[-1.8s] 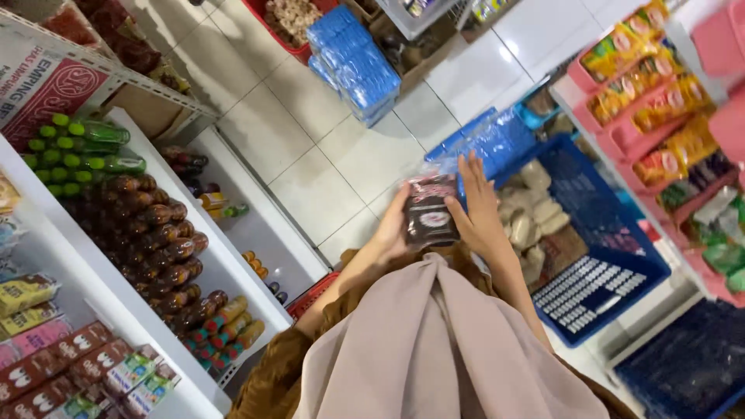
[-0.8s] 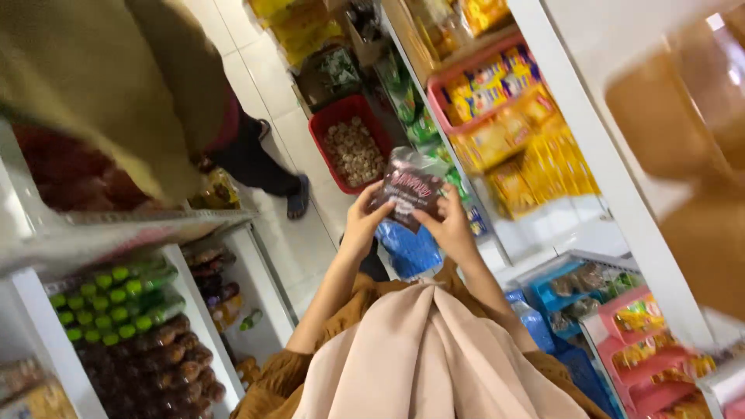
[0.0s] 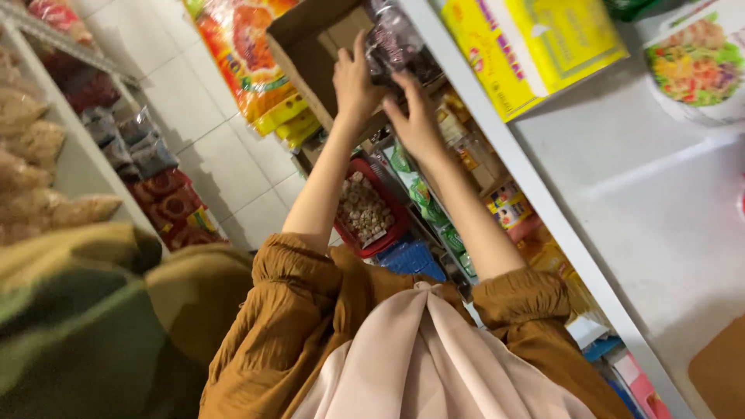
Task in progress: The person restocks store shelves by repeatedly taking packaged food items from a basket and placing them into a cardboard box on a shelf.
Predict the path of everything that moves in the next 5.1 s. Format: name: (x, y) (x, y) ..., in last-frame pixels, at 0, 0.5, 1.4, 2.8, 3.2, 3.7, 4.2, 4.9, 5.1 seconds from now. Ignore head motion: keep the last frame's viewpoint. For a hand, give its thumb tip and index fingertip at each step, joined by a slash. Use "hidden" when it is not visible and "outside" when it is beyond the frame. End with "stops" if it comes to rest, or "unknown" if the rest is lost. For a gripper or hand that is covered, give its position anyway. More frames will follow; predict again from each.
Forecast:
left hand: (384, 90)/(361, 29) (389, 70)/(384, 39) outside outside outside outside outside outside outside
right hand: (387, 103)/(393, 76) (453, 218)/(458, 193) outside outside outside outside outside outside outside

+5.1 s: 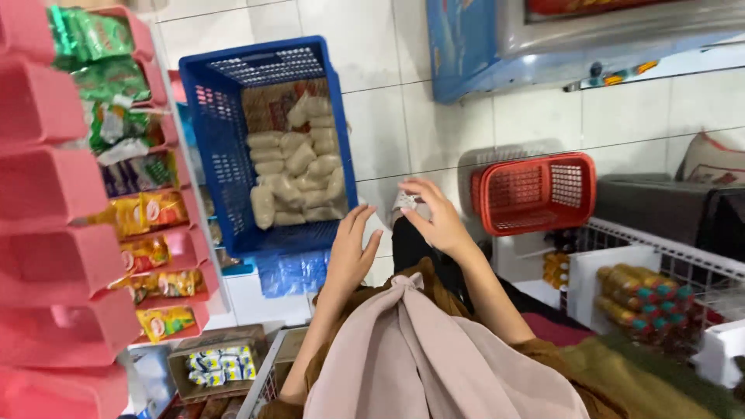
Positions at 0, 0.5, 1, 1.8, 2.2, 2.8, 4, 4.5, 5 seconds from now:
dark brown Safari chocolate packet: hidden hidden outside outside (514, 16) (548, 16) (324, 302) (333, 331) (344, 336)
left hand: (381, 231)/(373, 205) (388, 175)/(386, 151) (385, 136)/(390, 115) (467, 101)/(479, 79) (501, 84)/(507, 63) (525, 91)/(539, 54) (327, 311)/(322, 283) (346, 338)/(329, 318) (353, 328)/(347, 319)
right hand: (406, 209)/(402, 184) (415, 159)/(412, 138) (412, 117)/(408, 96) (506, 66)/(508, 48) (511, 54)/(511, 24) (556, 26)/(560, 21) (309, 332)/(268, 333) (307, 322)/(287, 326) (341, 324)/(324, 329)

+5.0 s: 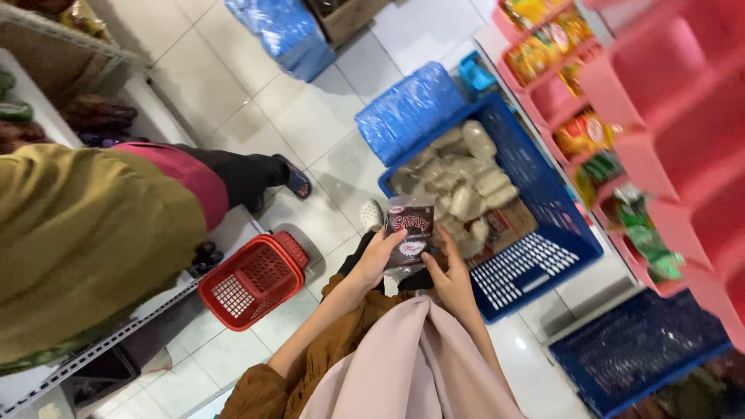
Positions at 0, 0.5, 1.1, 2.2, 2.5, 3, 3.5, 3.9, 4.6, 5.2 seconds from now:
dark brown Safari chocolate packet: (410, 234) (309, 169) (192, 20) outside outside outside outside outside outside hidden
left hand: (400, 230)/(408, 222) (306, 174)/(311, 160) (198, 44)/(197, 20) outside outside outside outside outside outside (50, 22)/(59, 35)
right hand: (423, 256)/(435, 224) (328, 192)/(339, 157) (224, 43)/(223, 8) outside outside outside outside outside outside (91, 124)/(105, 128)

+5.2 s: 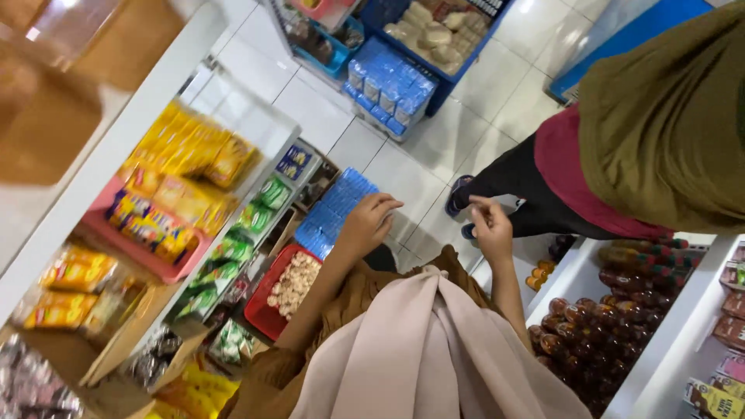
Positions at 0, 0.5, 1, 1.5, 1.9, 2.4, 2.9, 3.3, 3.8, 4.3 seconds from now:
left hand: (390, 216)/(399, 204) (407, 123)/(415, 110) outside outside outside outside outside outside outside outside
right hand: (472, 210)/(471, 200) (467, 141)/(467, 130) outside outside outside outside outside outside outside outside

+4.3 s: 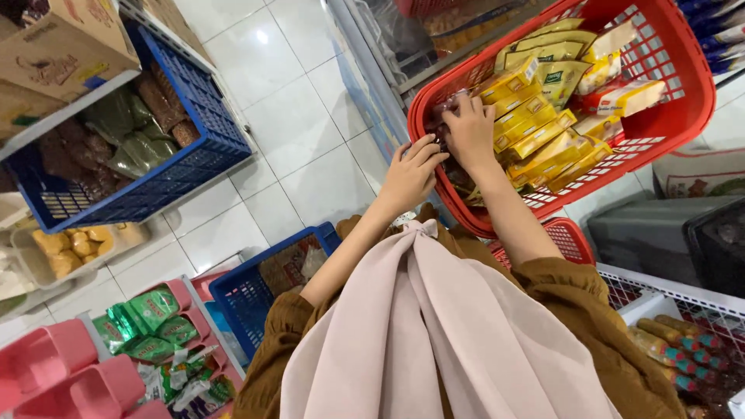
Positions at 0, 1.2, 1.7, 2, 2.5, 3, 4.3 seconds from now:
dark brown Safari chocolate packet: (446, 122) (263, 394) outside outside outside outside outside
left hand: (430, 173)/(445, 154) (283, 365)/(297, 334) outside outside outside outside outside
right hand: (448, 128)/(443, 116) outside outside outside outside outside outside

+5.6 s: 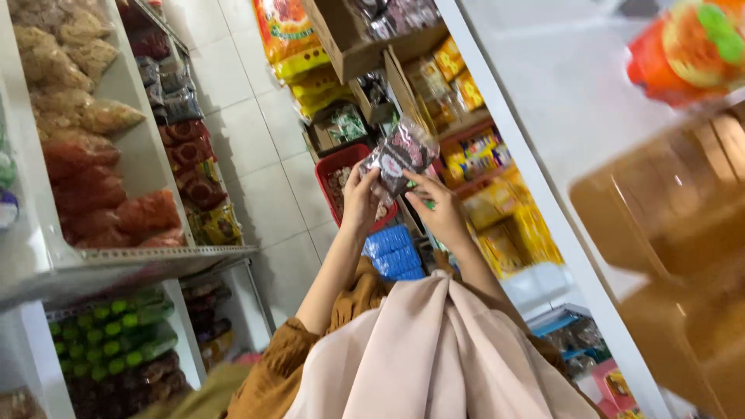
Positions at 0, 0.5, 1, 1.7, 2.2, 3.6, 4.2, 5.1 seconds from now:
dark brown Safari chocolate packet: (399, 158) outside outside outside hidden hidden hidden hidden
left hand: (375, 171)/(375, 160) (369, 51)/(366, 15) (390, 32)/(385, 29) (475, 238)/(499, 221) (488, 391)/(520, 392) outside outside outside
right hand: (408, 197)/(408, 173) (386, 48)/(393, 36) (392, 36)/(399, 26) (493, 241)/(506, 229) outside outside outside outside

